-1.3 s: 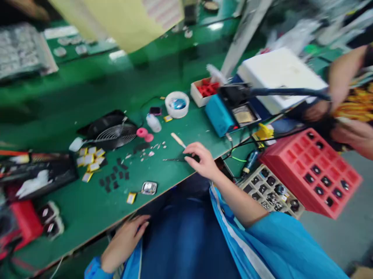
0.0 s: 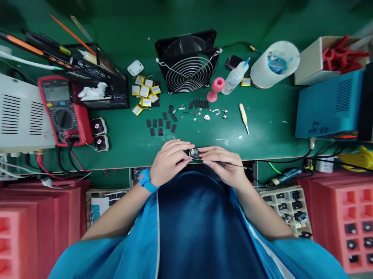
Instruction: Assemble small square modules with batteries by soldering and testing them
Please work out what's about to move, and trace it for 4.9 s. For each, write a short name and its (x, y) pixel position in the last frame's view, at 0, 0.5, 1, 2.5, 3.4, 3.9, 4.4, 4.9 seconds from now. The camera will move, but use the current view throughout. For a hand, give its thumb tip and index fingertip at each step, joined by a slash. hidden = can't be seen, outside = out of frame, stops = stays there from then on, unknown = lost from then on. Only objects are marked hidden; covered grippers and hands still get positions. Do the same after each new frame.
black tweezers: (224, 163) (222, 166) (223, 165) (231, 163) (222, 163) (222, 162) (243, 145) (221, 166)
right hand: (204, 162)/(200, 162) (201, 163)/(195, 164) (202, 164)/(197, 163) (211, 161)/(208, 160) (202, 161)/(196, 160) (203, 161)/(198, 160) (228, 147)/(228, 146) (203, 162)/(198, 161)

